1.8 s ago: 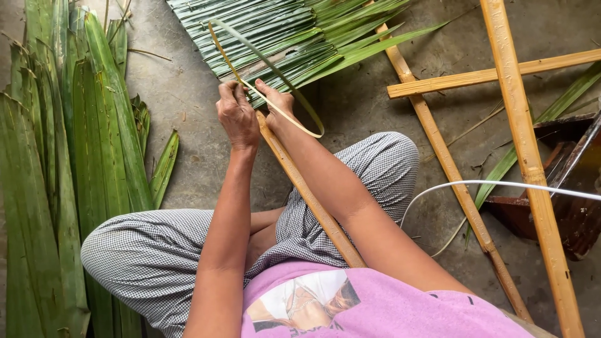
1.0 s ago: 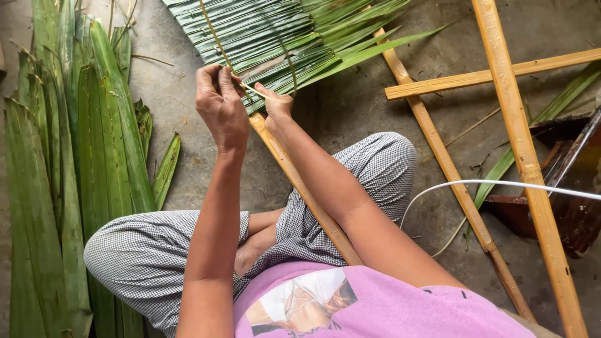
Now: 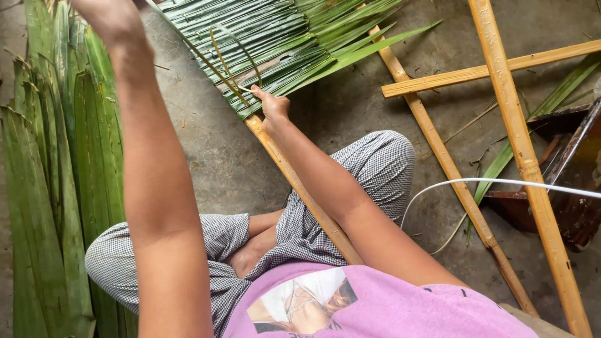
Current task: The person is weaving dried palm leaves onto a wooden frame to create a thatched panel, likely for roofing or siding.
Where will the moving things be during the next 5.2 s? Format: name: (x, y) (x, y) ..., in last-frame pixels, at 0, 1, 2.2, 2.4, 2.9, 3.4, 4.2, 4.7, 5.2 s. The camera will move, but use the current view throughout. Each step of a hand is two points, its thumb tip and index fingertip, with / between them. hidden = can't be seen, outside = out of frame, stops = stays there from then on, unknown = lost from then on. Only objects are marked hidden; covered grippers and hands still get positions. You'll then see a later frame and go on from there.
thin binding strip: (207, 61) (217, 54) (225, 57) (224, 61) (221, 64) (231, 68) (243, 70) stops
left hand: outside (224, 57)/(221, 52) (231, 102)/(234, 88) (247, 101)/(245, 93) (248, 99)/(249, 105) (260, 105)/(263, 102) (257, 109)/(256, 101) (260, 117)/(261, 113) (257, 121)/(249, 105)
right hand: (254, 89)/(254, 92) (251, 85)/(253, 96) (248, 79)/(259, 88) (249, 82)/(260, 91) (249, 86)/(260, 95) (248, 87)/(255, 98) (254, 84)/(265, 96) (255, 84)/(267, 98) (253, 88)/(262, 98)

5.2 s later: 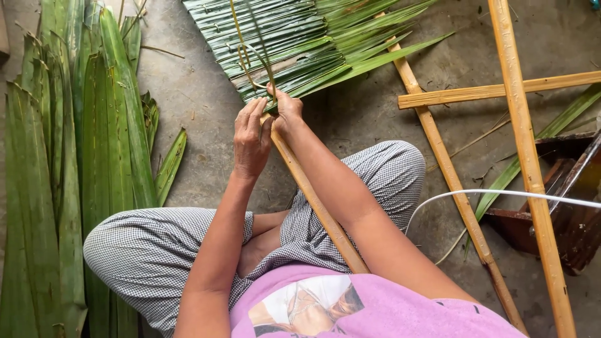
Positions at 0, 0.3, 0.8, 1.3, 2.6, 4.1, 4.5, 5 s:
thin binding strip: (265, 66) (265, 66) (269, 66) (269, 67) (262, 69) (278, 81) (281, 134) (279, 124)
left hand: (274, 116)/(268, 99) (270, 116)/(269, 100) (275, 111)/(276, 96) (272, 102)/(278, 90) (266, 95)/(276, 92) (277, 110)/(285, 104) (306, 144)/(314, 138) (317, 160)/(322, 135)
right hand: (269, 84)/(276, 95) (267, 86)/(274, 97) (268, 87)/(275, 98) (270, 90)/(278, 99) (262, 83)/(256, 97) (264, 88)/(259, 99) (260, 87)/(257, 92) (267, 82)/(261, 88)

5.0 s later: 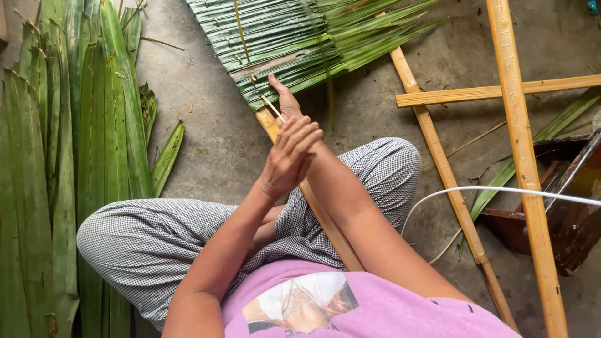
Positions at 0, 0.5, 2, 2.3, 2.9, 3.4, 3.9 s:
thin binding strip: (280, 115) (276, 123) (294, 157) (324, 116) (309, 96) stops
left hand: (317, 154)/(322, 130) (300, 133)/(310, 123) (324, 162)/(331, 159) (317, 161)/(308, 130) (171, 129)/(180, 127) (188, 129)/(197, 126) (160, 126)/(164, 122)
right hand: (268, 76)/(262, 81) (264, 73)/(271, 86) (267, 78)/(278, 91) (272, 78)/(278, 93) (285, 107)/(276, 127) (282, 107)/(277, 124) (273, 98)/(267, 114)

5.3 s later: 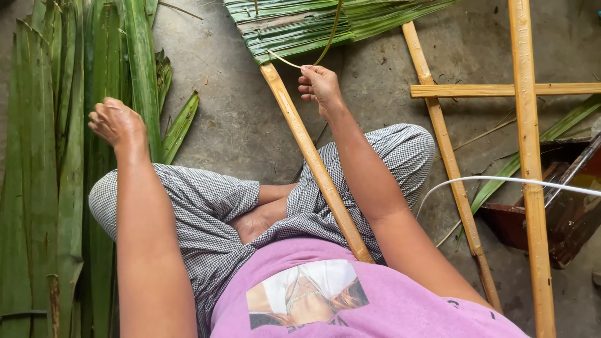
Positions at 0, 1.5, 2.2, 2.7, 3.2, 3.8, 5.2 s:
thin binding strip: (319, 58) (328, 54) (328, 48) (330, 20) stops
pair of long green palm leaves: (105, 103) (111, 94) (46, 37) (138, 131) (201, 109) (203, 98) (190, 91)
left hand: (122, 112)/(119, 111) (127, 119)/(125, 113) (41, 45)/(37, 30) (154, 128)/(160, 124) (251, 97)/(257, 93) (253, 54)/(255, 46) (231, 60)/(235, 57)
right hand: (305, 69)/(302, 70) (304, 68)/(299, 69) (301, 66)/(297, 68) (296, 77)/(294, 70) (300, 76)/(289, 64) (301, 68)/(301, 65) (303, 68)/(300, 63)

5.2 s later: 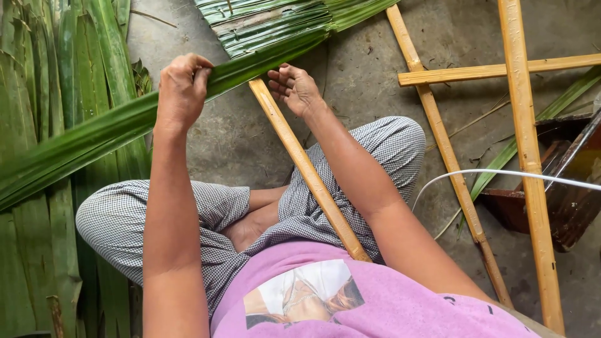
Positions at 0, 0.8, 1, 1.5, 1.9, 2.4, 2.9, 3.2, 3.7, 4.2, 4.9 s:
pair of long green palm leaves: (169, 105) (172, 106) (174, 109) (177, 113) (176, 115) (176, 118) (178, 119) (181, 113) stops
left hand: (206, 71)/(210, 68) (218, 62)/(220, 61) (223, 63)/(226, 62) (229, 64)/(231, 62) (232, 65)/(233, 64) (232, 67)/(234, 66) (237, 65)/(236, 63) (256, 96)/(241, 72) (251, 95)/(240, 73) (252, 93)/(243, 69) (254, 93)/(246, 69)
right hand: (283, 71)/(280, 66) (288, 64)/(284, 65) (292, 65)/(288, 66) (295, 59)/(292, 66) (294, 57)/(291, 63) (292, 56)/(293, 65) (298, 56)/(298, 62) (306, 53)/(305, 57) (307, 52)/(305, 56) (308, 50)/(307, 53) (280, 56)/(279, 62)

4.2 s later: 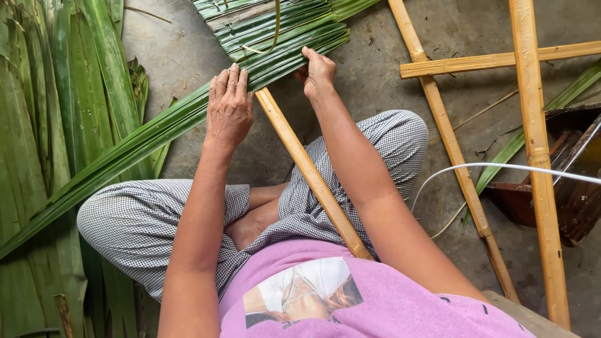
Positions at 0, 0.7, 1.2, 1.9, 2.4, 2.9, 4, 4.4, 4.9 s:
palm thatch panel on bamboo slat: (272, 19) (272, 19) (272, 19) (272, 19) (272, 19) (272, 19) (272, 19) (260, 20) (261, 18)
pair of long green palm leaves: (180, 117) (181, 120) (181, 116) (180, 121) (181, 127) (189, 138) (257, 82) (264, 74) (290, 51)
left hand: (250, 94)/(241, 70) (252, 94)/(244, 70) (240, 80)/(236, 73) (219, 94)/(222, 96) (226, 95)/(225, 95) (254, 67)/(241, 91) (247, 63)/(242, 71) (245, 66)/(237, 73) (244, 67)/(245, 69)
right hand: (306, 49)/(305, 52) (278, 56)/(277, 61) (269, 63)/(269, 70) (269, 64)/(267, 71) (269, 65)/(268, 72) (272, 66)/(271, 71) (269, 64)/(264, 100) (270, 58)/(276, 78) (295, 44)/(309, 46)

